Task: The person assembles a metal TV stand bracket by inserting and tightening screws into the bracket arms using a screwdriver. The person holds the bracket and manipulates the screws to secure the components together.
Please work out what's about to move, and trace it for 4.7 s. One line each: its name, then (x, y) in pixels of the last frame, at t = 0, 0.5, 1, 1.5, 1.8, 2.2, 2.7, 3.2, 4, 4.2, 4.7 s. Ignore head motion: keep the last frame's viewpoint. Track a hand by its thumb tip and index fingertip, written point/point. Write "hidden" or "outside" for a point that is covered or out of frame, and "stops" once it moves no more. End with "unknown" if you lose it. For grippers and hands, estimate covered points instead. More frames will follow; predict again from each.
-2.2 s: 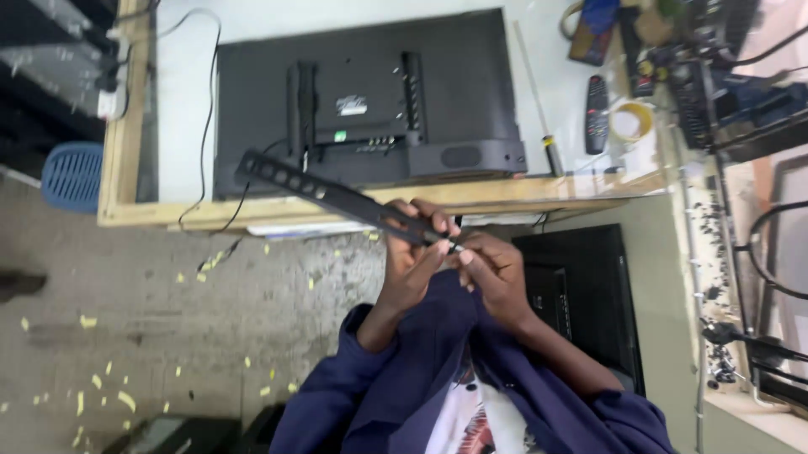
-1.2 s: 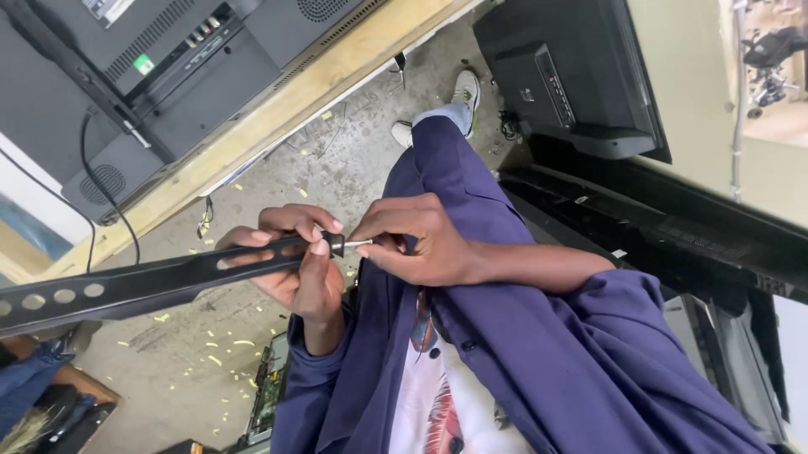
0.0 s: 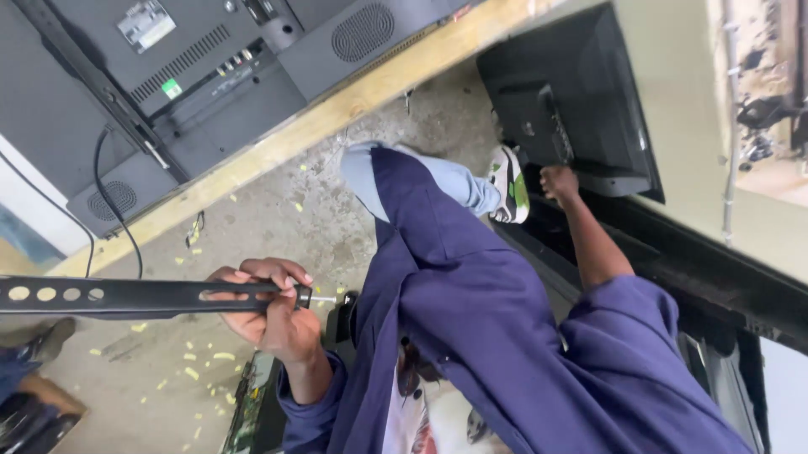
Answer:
black metal bracket arm: (145, 298) (187, 281) (182, 261) (145, 199) (120, 126) (78, 22) outside outside outside outside outside
long silver screw: (323, 299) (341, 291) (339, 281) (348, 236) (351, 181) (349, 113) (310, 40) (188, 113) (153, 155) (139, 159) (105, 168)
small whitish scrap: hidden hidden (517, 115) (511, 95) (527, 68) hidden hidden hidden hidden hidden hidden
left hand: (292, 284)/(240, 283) (313, 280)/(274, 274) (308, 262)/(269, 259) (307, 216)/(264, 202) (305, 161)/(252, 130) (299, 87)/(238, 50) outside outside outside outside/(6, 150) outside
right hand: (541, 172)/(540, 172) (501, 137)/(500, 134) (524, 108)/(528, 106) (520, 96)/(520, 89) (549, 48)/(549, 42) (547, 25)/(542, 14) (461, 26)/(437, 69) (183, 127)/(206, 115) (149, 155)/(163, 180) (185, 154)/(193, 182) (83, 160)/(117, 189)

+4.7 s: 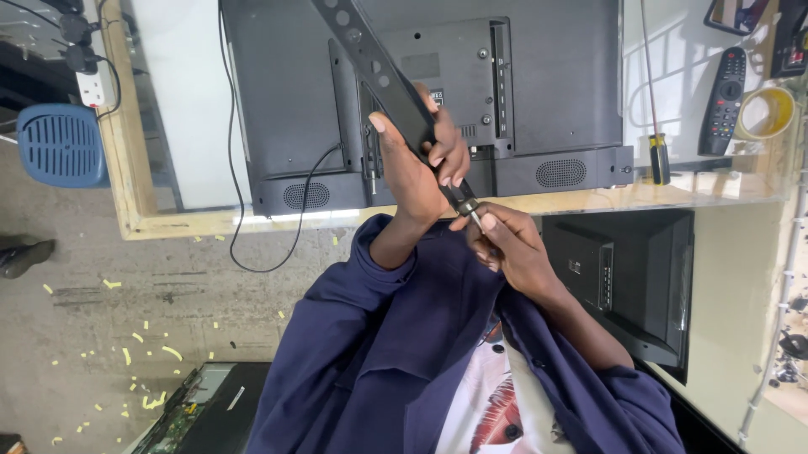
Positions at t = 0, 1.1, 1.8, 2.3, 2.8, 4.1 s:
black metal bracket arm: (401, 101) (428, 97) (472, 102) (473, 107) (455, 105) (488, 102)
long silver screw: (476, 219) (502, 214) (496, 229) (504, 237) (501, 228) hidden
left hand: (370, 124)/(435, 113) (394, 103)/(456, 100) (431, 100)/(503, 102) (430, 103)/(503, 110) (416, 95)/(479, 99) (455, 117)/(514, 149)
right hand: (485, 215)/(454, 229) (506, 219)/(486, 229) (502, 225)/(478, 233) (511, 227)/(487, 241) (502, 231)/(486, 237) (506, 223)/(489, 242)

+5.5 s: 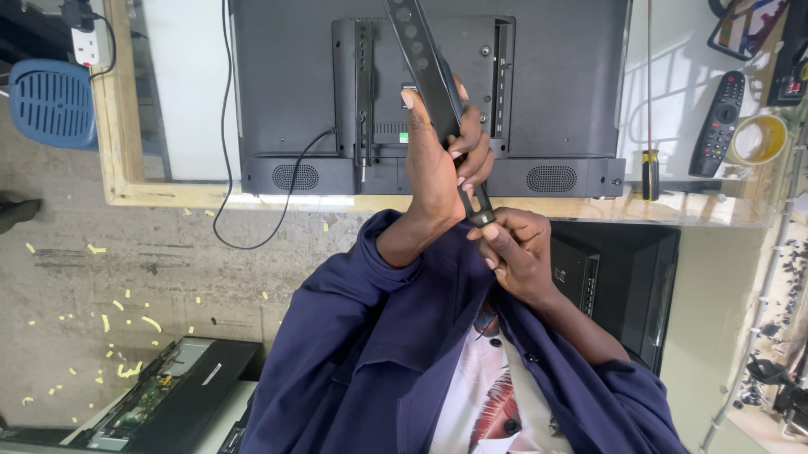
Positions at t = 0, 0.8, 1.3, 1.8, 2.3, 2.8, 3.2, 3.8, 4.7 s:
black metal bracket arm: (442, 103) (421, 93) (431, 95) (435, 98) (439, 99) (443, 95) (446, 94) (453, 86) (490, 114)
long silver screw: hidden (485, 221) (485, 217) (487, 219) (491, 219) (493, 217) (493, 215) (490, 215) (491, 206)
left hand: (402, 98)/(469, 101) (383, 90)/(451, 88) (391, 88)/(458, 86) (395, 88)/(461, 89) (397, 89)/(467, 87) (401, 85)/(471, 84) (404, 84)/(473, 81) (418, 68)/(477, 76) (489, 119)/(482, 111)
right hand: (487, 227)/(472, 237) (500, 217)/(463, 230) (491, 217)/(471, 231) (485, 225)/(490, 232) (486, 223)/(492, 237) (487, 222)/(498, 235) (489, 221)/(493, 234) (495, 227)/(494, 225) (498, 158)/(493, 160)

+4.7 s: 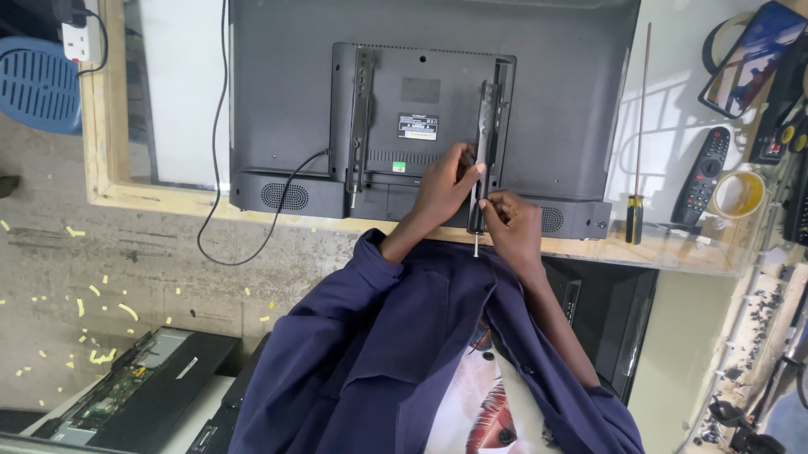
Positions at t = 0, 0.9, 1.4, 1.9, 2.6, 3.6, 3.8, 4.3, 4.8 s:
black metal bracket arm: (482, 156) (470, 132) (483, 141) (474, 139) (482, 141) stops
long silver screw: (476, 246) (455, 216) (460, 218) (452, 215) (459, 217) stops
handful of small screws: hidden hidden (710, 432) (710, 432) (713, 430) (727, 440) (708, 443) (715, 427) (719, 437)
left hand: (481, 163)/(475, 153) (466, 137)/(451, 148) (482, 138)/(455, 160) (472, 133)/(450, 155) (479, 139)/(457, 154) stops
right hand: (487, 200)/(481, 201) (568, 213)/(557, 209) (706, 443)/(710, 441) (694, 426)/(695, 432) (703, 431)/(705, 431) (719, 436)/(720, 436) (698, 445)/(710, 447) (703, 420)/(712, 420) (721, 443)/(717, 433)

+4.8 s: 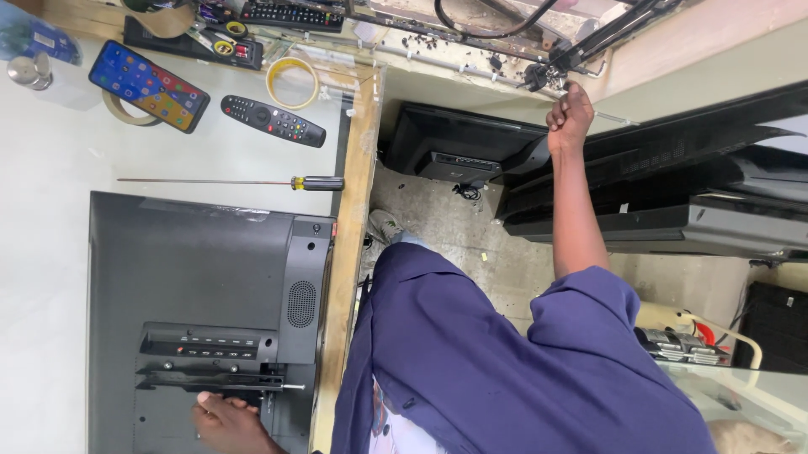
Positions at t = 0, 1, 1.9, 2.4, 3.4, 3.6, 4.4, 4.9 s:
handful of small screws: (564, 91) (572, 84) (572, 102) (572, 112) stops
right hand: (574, 84)/(566, 82) (568, 75)/(568, 75) (579, 89)/(572, 109) (588, 96)/(582, 89) (579, 80)/(575, 82) (587, 102)/(582, 96) (578, 82)/(578, 86) (587, 99)/(580, 97)

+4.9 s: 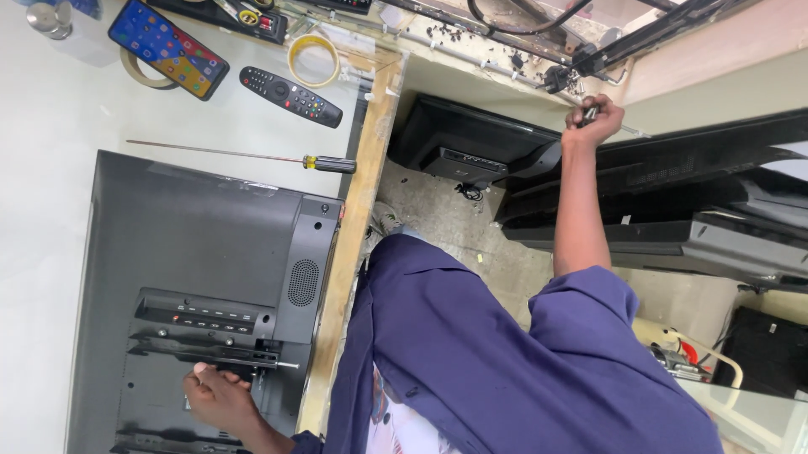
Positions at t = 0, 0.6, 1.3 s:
right hand: (605, 104)/(598, 101) (594, 94)/(581, 90) (587, 82)/(580, 91)

